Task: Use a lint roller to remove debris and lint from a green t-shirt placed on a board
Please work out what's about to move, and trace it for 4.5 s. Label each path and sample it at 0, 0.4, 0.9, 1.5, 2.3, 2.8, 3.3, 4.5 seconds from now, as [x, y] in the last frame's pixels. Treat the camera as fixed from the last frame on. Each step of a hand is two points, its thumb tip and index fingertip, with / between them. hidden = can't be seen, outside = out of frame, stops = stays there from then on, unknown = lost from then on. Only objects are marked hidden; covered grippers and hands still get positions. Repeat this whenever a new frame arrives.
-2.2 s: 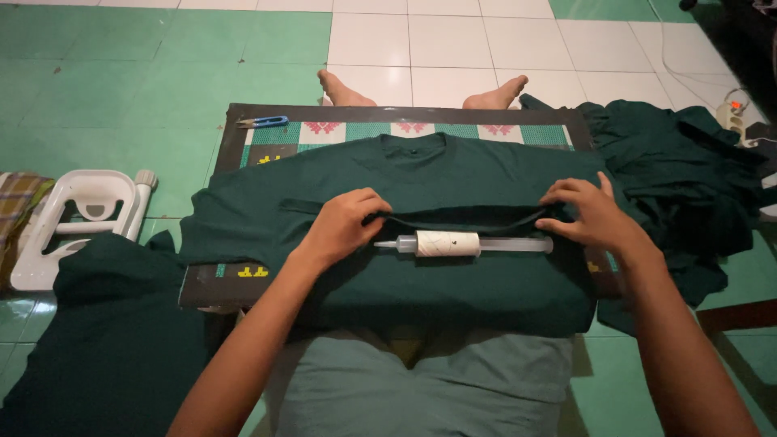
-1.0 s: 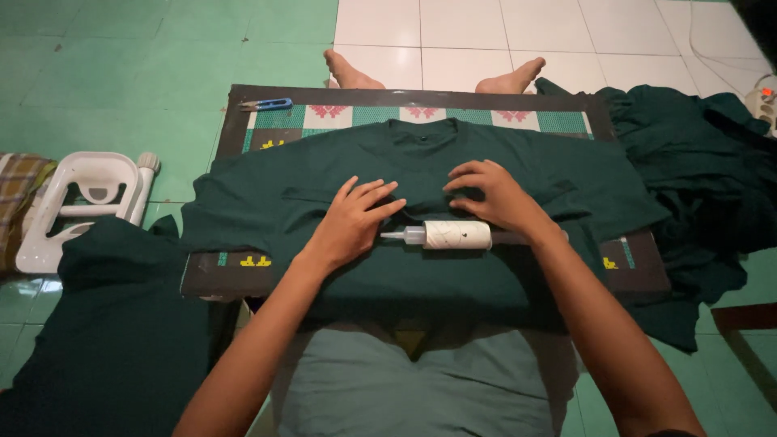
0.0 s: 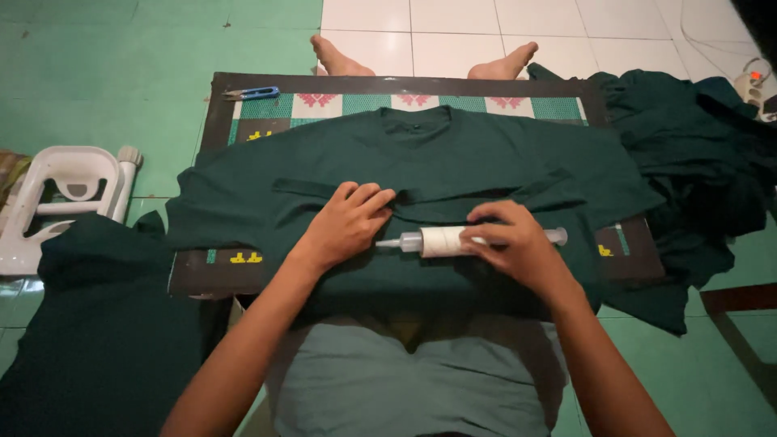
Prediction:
left hand: [384, 210]/[387, 215] [407, 199]/[414, 200] [394, 203]/[411, 204] [395, 204]/[411, 205] [403, 213]/[395, 186] [315, 211]/[308, 191] [294, 211]/[288, 194] [272, 188]/[273, 179]
right hand: [465, 246]/[463, 234] [452, 210]/[447, 199] [427, 199]/[424, 189] [446, 165]/[445, 171] [544, 183]/[525, 170] [578, 187]/[591, 176] [564, 166]/[567, 171] [588, 190]/[586, 165]

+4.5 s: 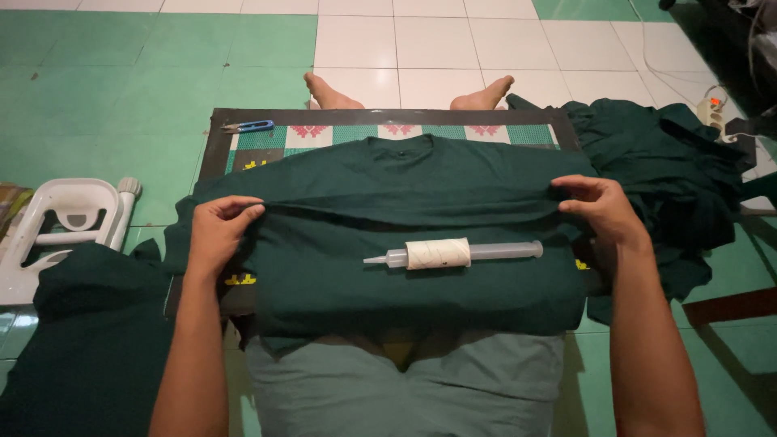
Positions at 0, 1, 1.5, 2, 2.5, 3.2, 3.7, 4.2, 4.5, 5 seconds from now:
syringe-shaped lint roller: [452, 252] [452, 252] [452, 252] [451, 256] [453, 205] [488, 239] [558, 204] [444, 207] [499, 182] [550, 163]
left hand: [263, 210]/[264, 202] [263, 206]/[263, 205] [265, 210]/[259, 200] [342, 241]/[333, 213] [359, 259]/[334, 212] [361, 264]/[334, 213] [360, 264]/[332, 213] [357, 258]/[313, 206] [357, 256]/[316, 206] [353, 247]/[315, 204]
right hand: [558, 206]/[555, 184] [546, 197]/[547, 189] [539, 189]/[545, 171] [488, 265]/[484, 246] [481, 230]/[482, 218] [513, 277]/[511, 260] [559, 237]/[569, 226] [463, 234]/[465, 216] [506, 211]/[511, 199] [552, 197]/[561, 186]

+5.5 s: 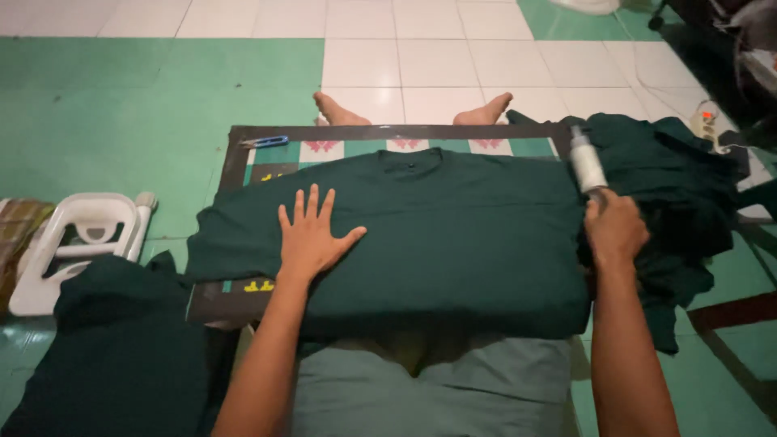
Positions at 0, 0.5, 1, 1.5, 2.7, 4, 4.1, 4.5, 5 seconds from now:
dark green t-shirt: [415, 235] [415, 235] [415, 235] [415, 235] [411, 251] [429, 245] [430, 247] [425, 244] [428, 235]
syringe-shaped lint roller: [592, 180] [390, 193] [427, 158] [338, 206] [287, 184] [251, 194] [251, 195] [256, 226] [467, 189]
left hand: [364, 230]/[332, 191] [343, 215]/[310, 192] [343, 215]/[309, 191] [270, 241]/[227, 219] [224, 255]/[197, 246] [199, 209]/[210, 206] [199, 209]/[212, 206] [190, 220]/[201, 217] [235, 194]/[225, 187]
right hand: [587, 204]/[596, 193] [406, 218]/[405, 200] [428, 191]/[429, 176] [347, 237]/[341, 215] [291, 221]/[283, 204] [257, 230]/[241, 211] [258, 229]/[241, 209] [279, 265]/[257, 239] [465, 234]/[467, 206]

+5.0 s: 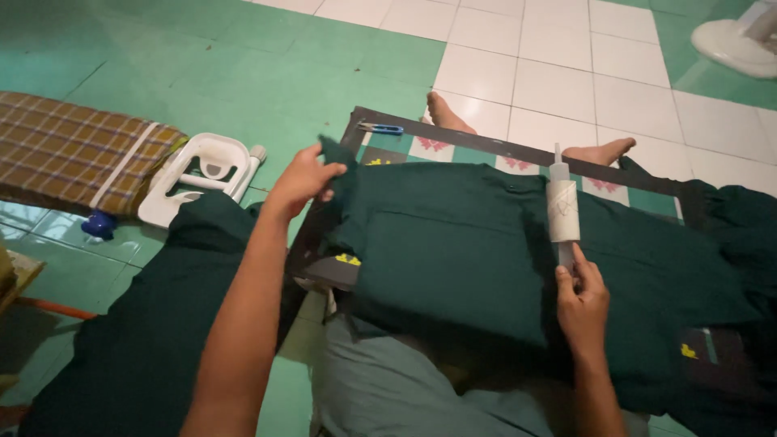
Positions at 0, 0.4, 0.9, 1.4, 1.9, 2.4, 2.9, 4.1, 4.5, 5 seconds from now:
dark green t-shirt: [516, 261] [512, 263] [509, 265] [509, 265] [509, 265] [509, 265] [509, 265] [495, 262] [513, 264] [499, 262]
syringe-shaped lint roller: [563, 226] [572, 227] [548, 235] [429, 218] [435, 164] [415, 159] [504, 233] [487, 242] stops
left hand: [347, 170]/[339, 162] [443, 185]/[431, 169] [434, 267]/[428, 230] [414, 282]/[409, 252] [412, 279]/[403, 252] [410, 280]/[403, 256] [455, 274]/[448, 247] [492, 242]/[502, 242] [491, 239]/[499, 250] [488, 243]/[491, 253]
right hand: [558, 271]/[568, 243] [566, 271]/[580, 245] [547, 277]/[560, 252] [459, 242]/[448, 225] [459, 194]/[447, 174] [450, 187]/[441, 170] [516, 279]/[516, 251] [760, 285]/[771, 280] [661, 271]/[662, 251] [686, 265]/[701, 254]

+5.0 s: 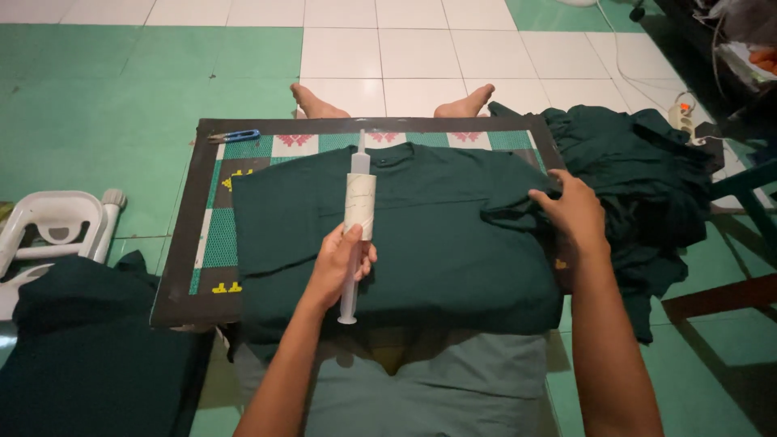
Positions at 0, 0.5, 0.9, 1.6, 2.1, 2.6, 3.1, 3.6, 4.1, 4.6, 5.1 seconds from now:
syringe-shaped lint roller: [358, 225] [358, 223] [360, 223] [360, 222] [359, 223] [359, 224] [359, 224] [360, 225] [359, 225] [374, 206] [451, 162]
left hand: [358, 224]/[367, 232] [360, 225]/[367, 232] [361, 225]/[367, 232] [361, 224]/[370, 233] [360, 224]/[370, 231] [360, 225]/[370, 230] [360, 224]/[369, 232] [360, 224]/[369, 232] [361, 226]/[371, 232] [386, 212]/[383, 216] [471, 186]/[448, 171]
right hand: [537, 190]/[548, 176] [560, 198]/[550, 190] [551, 191]/[546, 187] [512, 166]/[510, 147] [498, 219]/[492, 217] [502, 181]/[505, 177] [482, 173]/[482, 165] [486, 164]/[479, 160] [505, 230]/[493, 218] [506, 264]/[498, 254] [534, 212]/[533, 205]

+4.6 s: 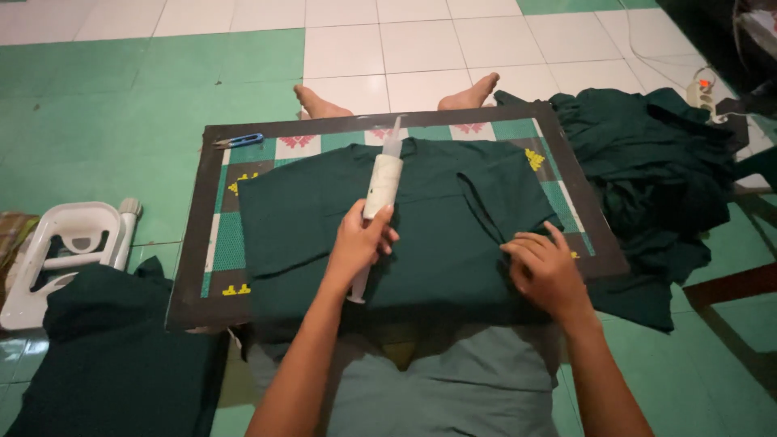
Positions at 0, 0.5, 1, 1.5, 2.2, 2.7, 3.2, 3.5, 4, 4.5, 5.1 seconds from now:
syringe-shaped lint roller: [379, 204] [455, 155] [456, 132] [466, 160] [440, 169] [429, 166] [422, 156] [470, 154] [486, 194] [512, 183] [509, 206]
left hand: [390, 209]/[389, 214] [476, 179]/[453, 165] [460, 151]/[449, 135] [477, 180]/[462, 162] [459, 187]/[443, 170] [452, 178]/[439, 161] [441, 163]/[436, 150] [461, 189]/[456, 165] [475, 215]/[458, 192] [476, 224]/[449, 178] [479, 240]/[441, 176]
right hand: [515, 257]/[506, 247] [542, 203]/[540, 196] [497, 227]/[502, 221] [511, 183]/[503, 164] [492, 244]/[498, 185] [464, 215]/[468, 160] [428, 209]/[428, 207] [458, 213]/[460, 200] [500, 230]/[507, 211] [521, 220]/[526, 203] [518, 243]/[517, 224]

